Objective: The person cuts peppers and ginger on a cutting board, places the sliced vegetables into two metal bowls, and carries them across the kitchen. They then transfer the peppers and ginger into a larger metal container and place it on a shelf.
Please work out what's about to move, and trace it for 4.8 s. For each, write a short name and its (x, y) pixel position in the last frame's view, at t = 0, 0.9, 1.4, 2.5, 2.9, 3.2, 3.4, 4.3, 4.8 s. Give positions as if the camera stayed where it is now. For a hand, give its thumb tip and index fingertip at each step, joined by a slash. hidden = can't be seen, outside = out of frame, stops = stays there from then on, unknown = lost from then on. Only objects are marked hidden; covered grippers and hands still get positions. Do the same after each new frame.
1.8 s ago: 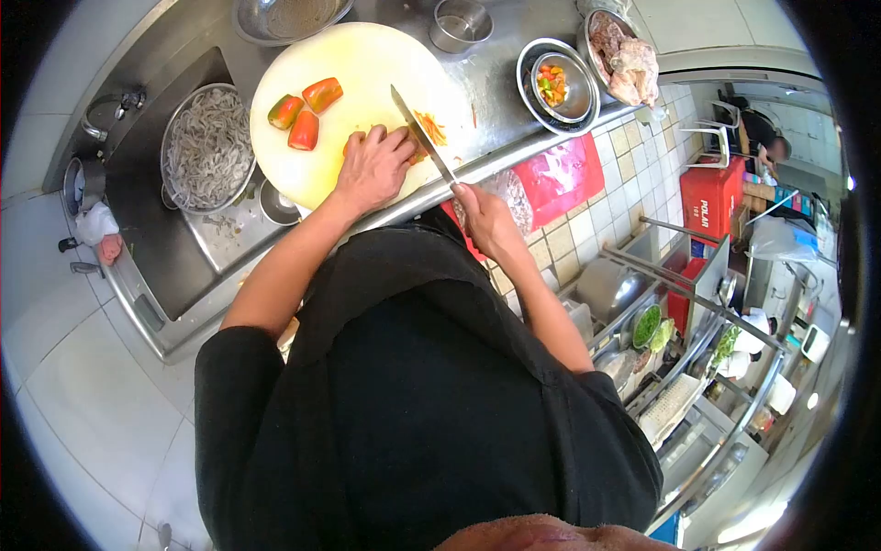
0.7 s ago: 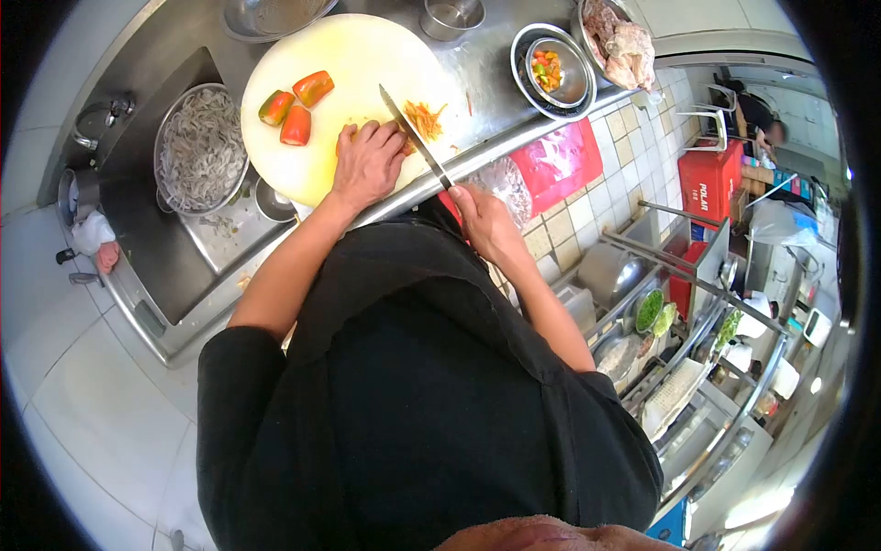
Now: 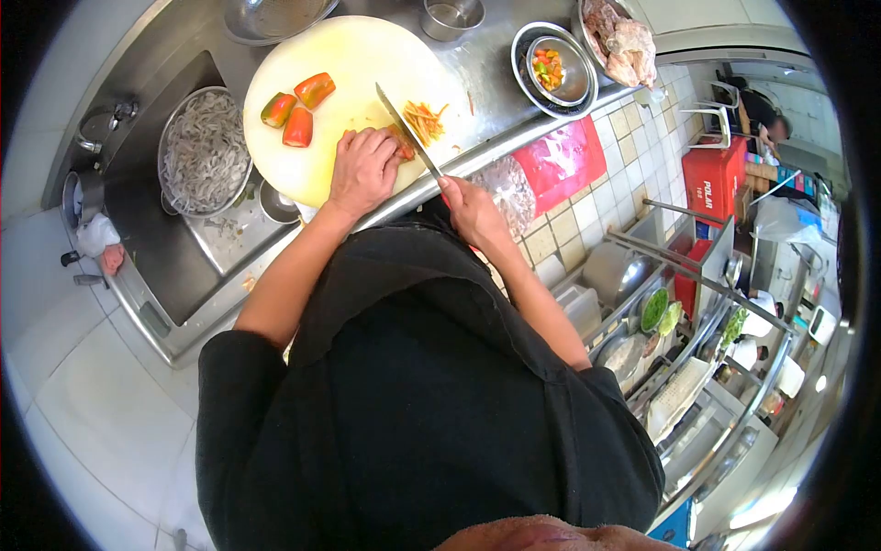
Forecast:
steel cleaver with wooden handle: (413, 135) (411, 145) (404, 146) (400, 148) (402, 150) (397, 149) (402, 155) (392, 150) (394, 154)
stack of flat pepper pieces: (401, 143) (402, 150) (401, 153) (397, 156) (397, 156) (396, 156) (396, 157) stops
left hand: (399, 156)/(399, 145) (396, 164)/(399, 145) (398, 164)/(400, 148) (392, 162)/(394, 148) (393, 164)/(392, 150) (394, 164)/(392, 151) (392, 164)/(391, 151) (383, 170)/(387, 155) (384, 169)/(386, 154)
right hand: (445, 180)/(442, 185) (444, 194)/(441, 196) (436, 197)/(436, 198) (432, 196)/(431, 196) (434, 201)/(433, 201) (430, 198)/(431, 198) (435, 208)/(433, 207) (423, 197)/(427, 198) (425, 199)/(428, 201)

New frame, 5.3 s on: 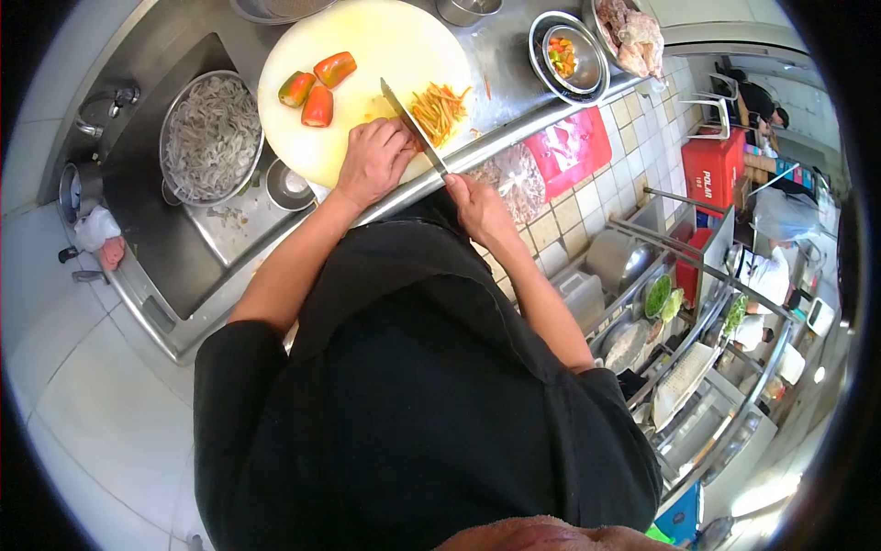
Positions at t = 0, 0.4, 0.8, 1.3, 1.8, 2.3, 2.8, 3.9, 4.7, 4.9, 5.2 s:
steel cleaver with wooden handle: (416, 129) (420, 131) (420, 129) (418, 129) (419, 137) (413, 132) (429, 127) (558, 158) (545, 128) (526, 112) (508, 98)
stack of flat pepper pieces: (412, 139) (403, 131) (407, 135) (408, 139) (406, 143) (405, 145) (392, 142) (424, 103) stops
left hand: (409, 154)/(409, 137) (403, 156)/(404, 139) (404, 145)/(407, 134) (404, 147)/(406, 134) (403, 146)/(404, 132) (403, 146)/(403, 132) (397, 146)/(392, 130) (486, 76)/(485, 76) (475, 37)/(478, 29) (447, 71)/(431, 55) (455, 96)/(415, 70)
right hand: (451, 177)/(450, 183) (455, 178)/(453, 184) (454, 180)/(451, 181) (451, 176)/(450, 180) (452, 187)/(449, 190) (450, 183)/(446, 188) (472, 176)/(469, 179) (584, 210)/(588, 196) (572, 176)/(559, 172) (566, 157)/(566, 179) (547, 135)/(546, 153)

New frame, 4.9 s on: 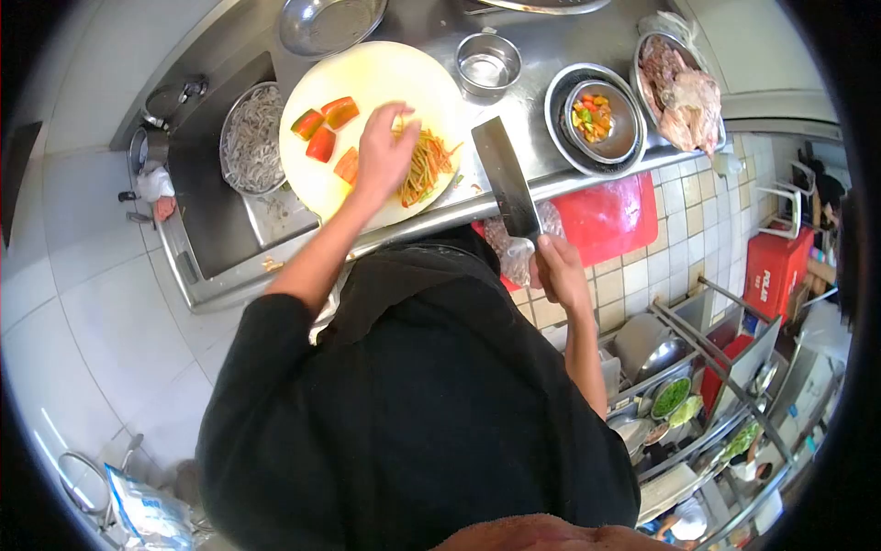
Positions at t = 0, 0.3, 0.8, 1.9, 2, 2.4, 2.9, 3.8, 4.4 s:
steel cleaver with wooden handle: (507, 179) (499, 160) (450, 196) (534, 107) (542, 111) (550, 125) (530, 141) (460, 151) (455, 164)
small steel cup-shaped bowl: (487, 65) (487, 65) (487, 65) (487, 65) (487, 65) (485, 63) (462, 29) (368, 48) (368, 48)
bunch of thin pepper strips: (425, 165) (426, 148) (424, 139) (504, 49) (503, 50) (486, 65) (464, 33) (376, 52) (376, 52)
left hand: (419, 129)/(410, 111) (442, 152)/(407, 122) (433, 144)/(423, 125) (511, 54)/(502, 44) (512, 51)/(506, 44) (479, 35)/(479, 18) (431, 20)/(426, 20) (416, 219)/(401, 215) (400, 145)/(398, 132)
right hand: (541, 235)/(537, 260) (534, 207)/(531, 226) (474, 214)/(475, 231) (553, 148)/(544, 165) (561, 157)/(551, 174) (568, 174)/(554, 196) (542, 199)/(534, 211) (515, 190)/(509, 167) (491, 211)/(492, 215)

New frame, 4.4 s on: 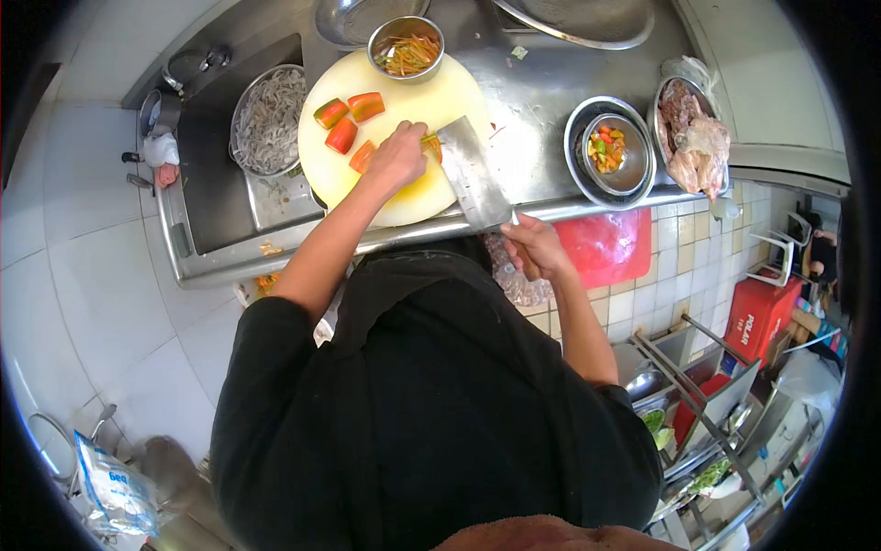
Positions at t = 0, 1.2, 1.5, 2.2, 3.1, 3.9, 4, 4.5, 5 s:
steel cleaver with wooden handle: (474, 175) (536, 98) (496, 92) (524, 103) (579, 181) (457, 195) stops
stack of flat pepper pieces: (363, 157) (363, 157) (363, 157) (363, 157) (363, 157) (373, 180) (377, 177) (385, 167) (344, 177)
left hand: (422, 149)/(421, 136) (431, 63)/(432, 50) (387, 52)/(390, 41) (429, 98)/(428, 90) (439, 60)/(430, 61) (388, 193)/(385, 157) (384, 190)/(382, 160) (384, 172)/(391, 151) (405, 168)/(405, 152)
right hand: (502, 226)/(503, 230) (546, 176)/(541, 177) (513, 172)/(509, 174) (524, 179)/(535, 157) (561, 246)/(564, 239) (471, 262)/(472, 258) (472, 264)/(473, 261) (474, 263)/(475, 259) (481, 268)/(483, 267)

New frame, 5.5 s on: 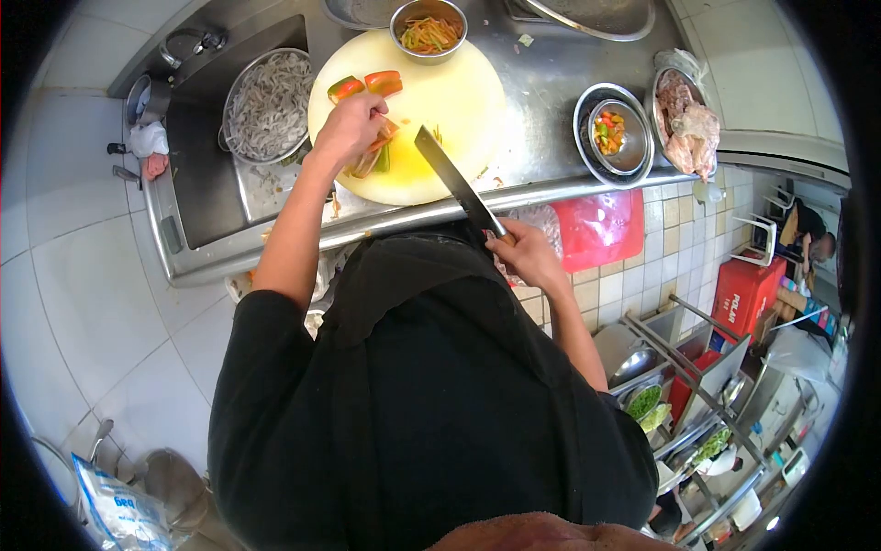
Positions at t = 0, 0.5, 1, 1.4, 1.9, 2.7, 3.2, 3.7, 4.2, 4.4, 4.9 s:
steel cleaver with wooden handle: (458, 182) (482, 160) (470, 169) (467, 163) (463, 164) (458, 164) (460, 162) (473, 148) (469, 156) (470, 155) (464, 166)
flat orange-red pepper piece: (385, 128) (449, 153) (453, 157) (452, 157) (448, 157) (445, 159) hidden hidden hidden hidden hidden
flat orange-red pepper piece: hidden (373, 132) (373, 132) (373, 132) (373, 132) (373, 132) (380, 131) (446, 142) (439, 156) (446, 154) (451, 158)
left hand: (381, 119)/(379, 113) (440, 152)/(440, 138) (447, 162)/(449, 154) (445, 162)/(447, 152) (445, 166)/(446, 159) (443, 166)/(448, 159) (376, 147)/(378, 141) (437, 161)/(443, 154) (423, 176)/(434, 162) (441, 175)/(445, 162) (445, 168)/(448, 154)
right hand: (490, 241)/(489, 230) (505, 231)/(504, 214) (506, 216)/(505, 217) (502, 207)/(500, 211) (498, 210)/(496, 216) (493, 205)/(492, 217) (495, 204)/(495, 217) (506, 193)/(497, 216) (502, 197)/(497, 214) (504, 198)/(498, 215) (496, 214)/(494, 215)

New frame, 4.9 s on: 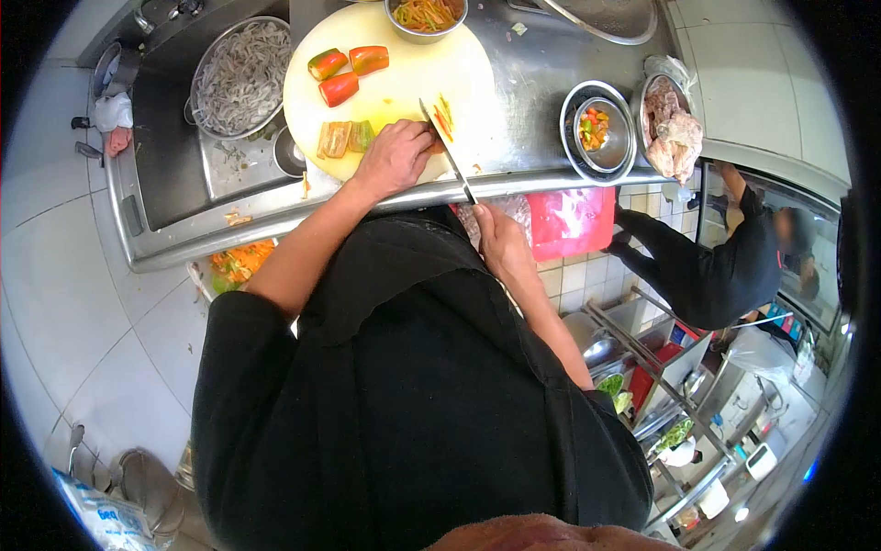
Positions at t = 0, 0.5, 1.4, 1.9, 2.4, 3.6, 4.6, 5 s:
steel cleaver with wooden handle: (449, 153) (439, 140) (435, 148) (428, 152) (426, 152) (426, 143) (423, 150) (425, 161)
stack of flat pepper pieces: (344, 138) (344, 138) (344, 138) (344, 138) (344, 138) (344, 138) (344, 138) (366, 134)
flat orange-red pepper piece: (435, 143) (431, 145) (420, 143) (418, 149) (414, 148) (422, 148) hidden hidden
left hand: (427, 153)/(432, 139) (427, 153)/(429, 139) (414, 160)/(417, 148) (413, 163)/(416, 148) (411, 162)/(411, 150) (414, 157)/(419, 148) (408, 156)/(413, 149) (365, 150)/(372, 138)
right hand: (480, 204)/(476, 204) (470, 192)/(467, 195) (471, 200)/(469, 204) (464, 201)/(462, 201) (460, 203)/(459, 204) (463, 194)/(461, 199) (459, 195)/(462, 209) (466, 203)/(462, 228)

